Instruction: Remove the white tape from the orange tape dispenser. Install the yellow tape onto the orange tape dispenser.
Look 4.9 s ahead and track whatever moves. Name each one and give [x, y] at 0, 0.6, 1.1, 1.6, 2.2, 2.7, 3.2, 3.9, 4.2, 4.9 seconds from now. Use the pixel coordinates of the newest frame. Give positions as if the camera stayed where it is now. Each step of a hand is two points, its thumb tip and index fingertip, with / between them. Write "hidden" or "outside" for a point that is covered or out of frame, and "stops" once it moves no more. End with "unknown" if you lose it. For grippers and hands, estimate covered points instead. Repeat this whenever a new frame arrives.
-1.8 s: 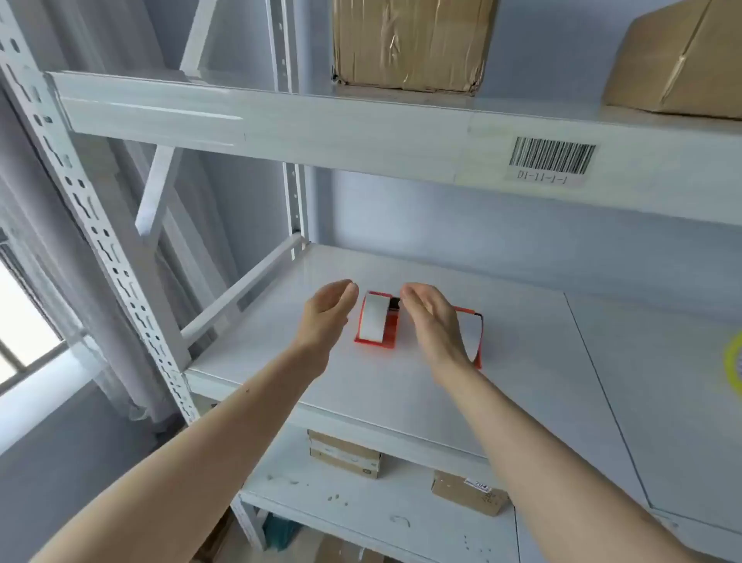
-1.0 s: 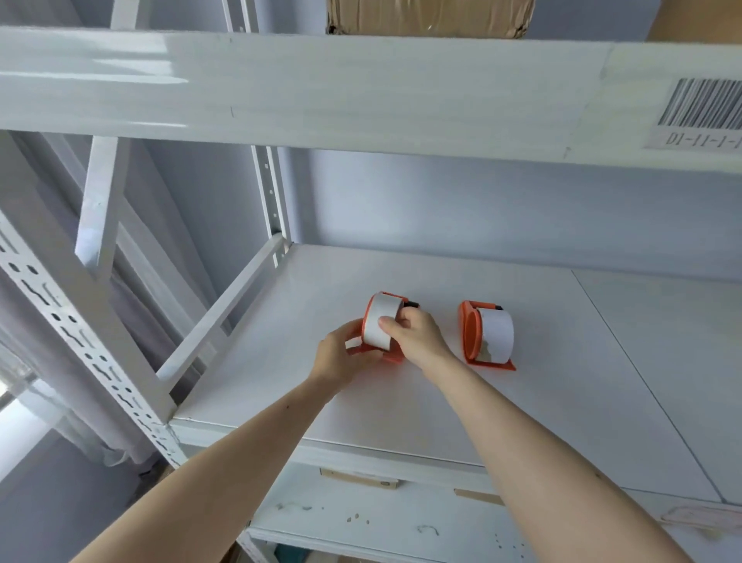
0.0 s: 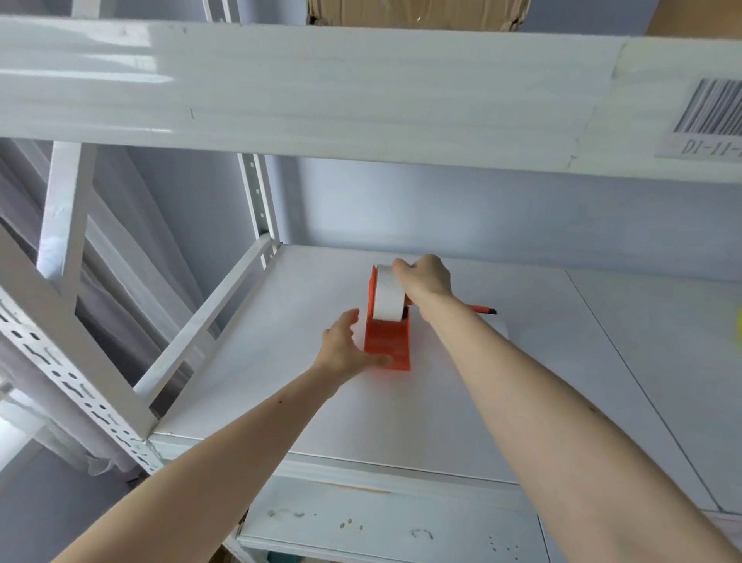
white tape roll: [388, 293] [409, 295] [427, 296] [430, 291] [457, 299] [588, 344] [709, 376] [720, 341] outside outside
left hand: [390, 361]/[359, 314] [371, 287]/[378, 297] [374, 281]/[375, 281] [390, 258]/[377, 244] [453, 284]/[447, 290] [564, 324]/[579, 330] [709, 355]/[701, 364] [706, 318]/[713, 333] outside outside
right hand: [404, 263]/[416, 277] [423, 277]/[420, 280] [437, 271]/[438, 281] [444, 266]/[444, 277] [464, 270]/[463, 288] [593, 308]/[587, 327] [713, 338]/[704, 356] [727, 315]/[715, 333] outside outside

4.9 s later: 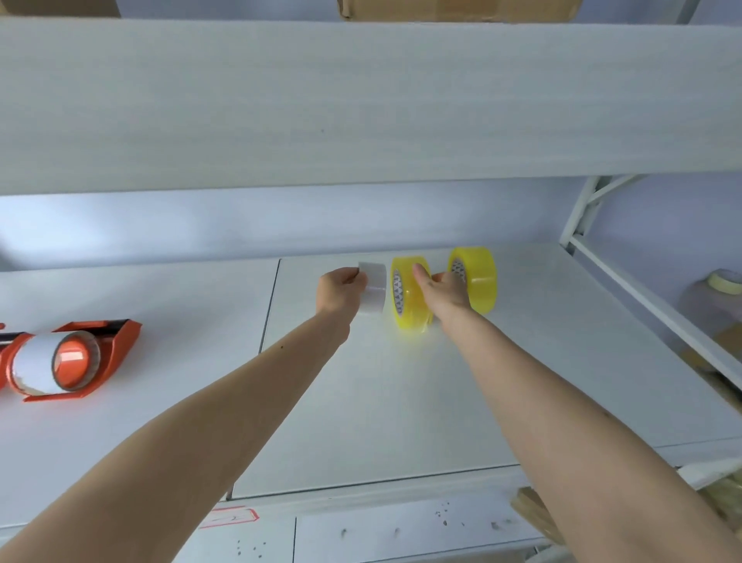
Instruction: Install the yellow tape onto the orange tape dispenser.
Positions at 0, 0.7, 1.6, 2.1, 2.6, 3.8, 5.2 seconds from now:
orange tape dispenser: [3, 354] [3, 354] [3, 354] [3, 354] [3, 354] outside [47, 370]
white tape roll: [372, 287] [377, 288] [382, 310] stops
yellow tape roll: [410, 291] [424, 295] [422, 284] [360, 304] [250, 344] outside [0, 330]
left hand: [360, 281]/[368, 282] [377, 283]/[381, 272] [389, 281]/[381, 274] [370, 268]/[364, 307] [230, 320]/[249, 332] outside outside
right hand: [415, 264]/[432, 289] [427, 266]/[430, 284] [427, 252]/[429, 272] [354, 260]/[363, 287] [223, 305]/[245, 329] outside outside

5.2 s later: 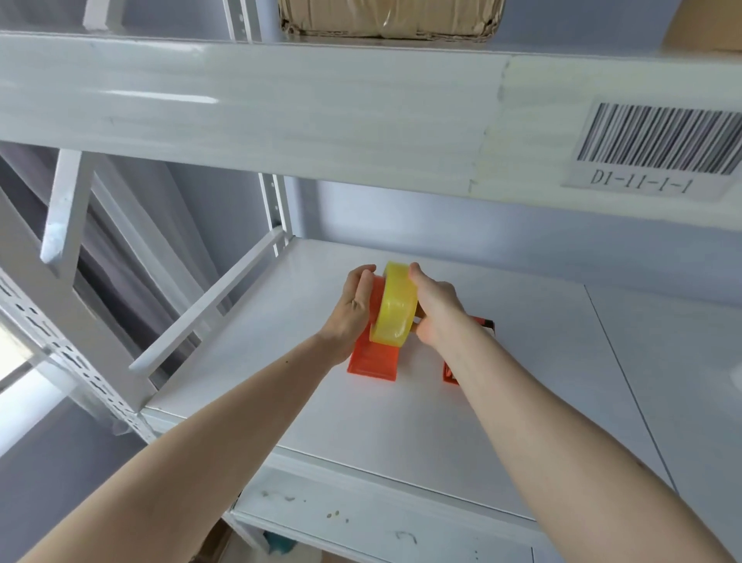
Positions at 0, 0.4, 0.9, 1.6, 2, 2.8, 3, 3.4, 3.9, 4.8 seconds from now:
orange tape dispenser: [373, 339] [376, 352] [378, 363] [380, 363] [392, 355] [403, 345] [405, 346] [403, 350] [394, 357] [389, 353]
yellow tape roll: [394, 304] [387, 310] [381, 330] [379, 331] [377, 341] [376, 332] [379, 332] [372, 333] [368, 333] [356, 338]
left hand: [371, 274]/[378, 272] [371, 272]/[384, 278] [379, 288]/[384, 275] [375, 287]/[387, 282] [374, 291]/[387, 294] [380, 351]/[400, 293] [375, 348]/[397, 295] [386, 330]/[406, 281] [374, 328]/[410, 308] [382, 329]/[393, 301]
right hand: [407, 264]/[403, 285] [402, 268]/[398, 277] [390, 292]/[394, 295] [370, 365]/[379, 363] [387, 284]/[399, 290] [459, 272]/[452, 279] [458, 286]/[455, 293] [460, 298]/[456, 279] [423, 337]/[434, 333] [407, 345]/[420, 349]

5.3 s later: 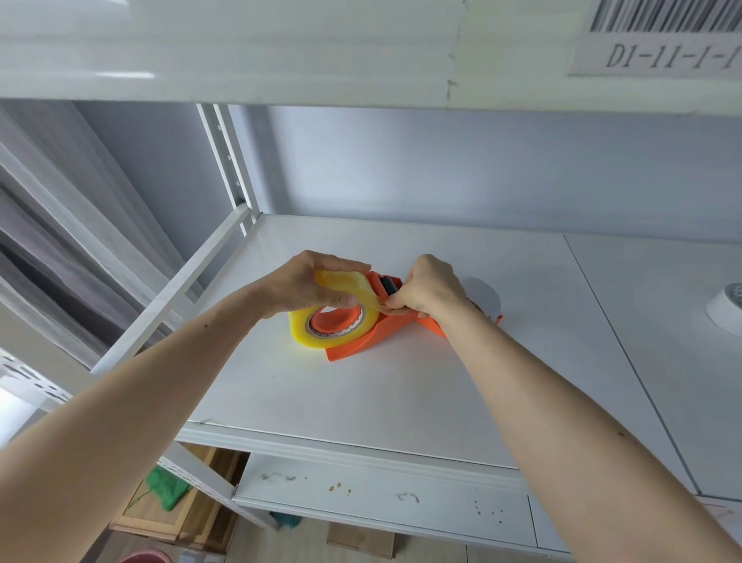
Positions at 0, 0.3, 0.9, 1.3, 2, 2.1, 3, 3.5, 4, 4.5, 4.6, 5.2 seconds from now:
orange tape dispenser: [371, 327] [369, 326] [368, 329] [368, 328] [363, 334] [361, 334] [361, 334] [356, 327] [369, 318] [376, 319] [375, 318] [376, 310]
yellow tape roll: [334, 311] [333, 311] [332, 317] [327, 318] [323, 322] [322, 322] [323, 318] [317, 320] [333, 306] [337, 321] [337, 321] [338, 330]
left hand: [358, 303]/[371, 270] [358, 308]/[372, 269] [361, 305]/[386, 293] [374, 283]/[376, 296] [367, 297]/[371, 286] [366, 297]/[372, 277] [375, 278]/[372, 271] [350, 313]/[361, 255] [349, 312]/[341, 260] [354, 249]/[351, 283] [368, 257]/[363, 287] [366, 256]/[384, 287]
right hand: [384, 304]/[407, 297] [384, 298]/[403, 289] [385, 299]/[402, 292] [378, 297]/[394, 296] [381, 312]/[393, 311] [379, 314]/[393, 313] [386, 289]/[396, 294] [386, 275]/[395, 276] [391, 251]/[395, 268] [394, 252]/[398, 261] [390, 251]/[394, 259] [399, 237]/[402, 250]

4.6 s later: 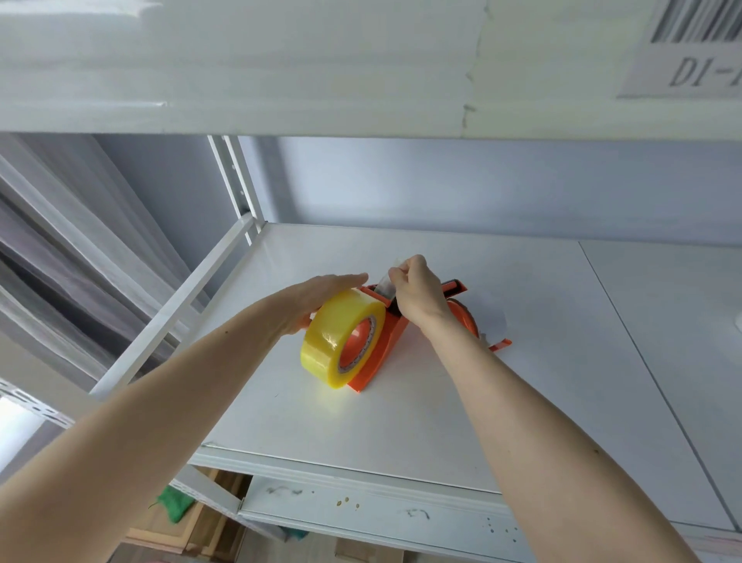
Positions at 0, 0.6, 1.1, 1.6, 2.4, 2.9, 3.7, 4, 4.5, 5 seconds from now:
orange tape dispenser: [381, 334] [383, 327] [383, 323] [382, 323] [380, 320] [369, 321] [341, 340] [340, 341] [342, 337] [347, 336]
yellow tape roll: [342, 338] [343, 349] [347, 357] [345, 365] [352, 356] [361, 341] [362, 320] [361, 321] stops
left hand: [374, 272]/[369, 301] [372, 272]/[391, 303] [369, 287]/[375, 282] [372, 298]/[375, 273] [364, 275]/[369, 284] [321, 258]/[360, 298] [329, 273]/[345, 282] [325, 256]/[361, 294] [331, 267]/[371, 300] [319, 267]/[350, 288]
right hand: [397, 263]/[402, 271] [406, 248]/[410, 262] [400, 249]/[397, 261] [387, 284]/[392, 281] [401, 256]/[383, 284] [394, 269]/[353, 291] [335, 321]/[368, 284] [333, 318]/[361, 286] [353, 296]/[369, 273] [360, 293]/[357, 287]

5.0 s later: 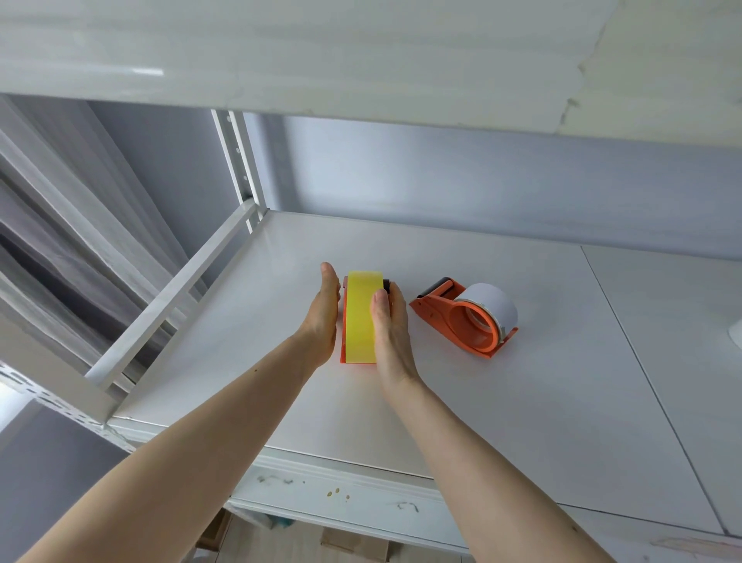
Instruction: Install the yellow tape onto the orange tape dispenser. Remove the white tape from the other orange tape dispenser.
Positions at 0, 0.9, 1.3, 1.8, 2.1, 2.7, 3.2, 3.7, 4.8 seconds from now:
orange tape dispenser: [354, 330] [392, 342] [359, 335] [341, 322] [385, 329] stops
yellow tape roll: [363, 317] [359, 319] [378, 315] [372, 310] [365, 322] stops
orange tape dispenser: [464, 319] [464, 319] [464, 319] [460, 322] [459, 322] [462, 320] [470, 325] [458, 325] [491, 331]
white tape roll: [488, 309] [488, 309] [488, 309] [481, 302] [479, 305] [479, 313] [473, 322] [463, 317] [495, 282]
left hand: [326, 259]/[355, 281] [321, 308]/[322, 312] [361, 342]/[352, 360] [358, 295]/[321, 315] [351, 278]/[348, 303] [350, 276]/[312, 281] [451, 296]/[462, 330] [468, 344]/[453, 340] [491, 267]/[503, 280]
right hand: [370, 287]/[366, 281] [431, 313]/[412, 307] [516, 302]/[511, 294] [488, 288]/[489, 277] [490, 288]/[488, 280] [497, 302]/[491, 296] [480, 311]/[474, 314] [472, 304]/[484, 326] [509, 241]/[522, 256]

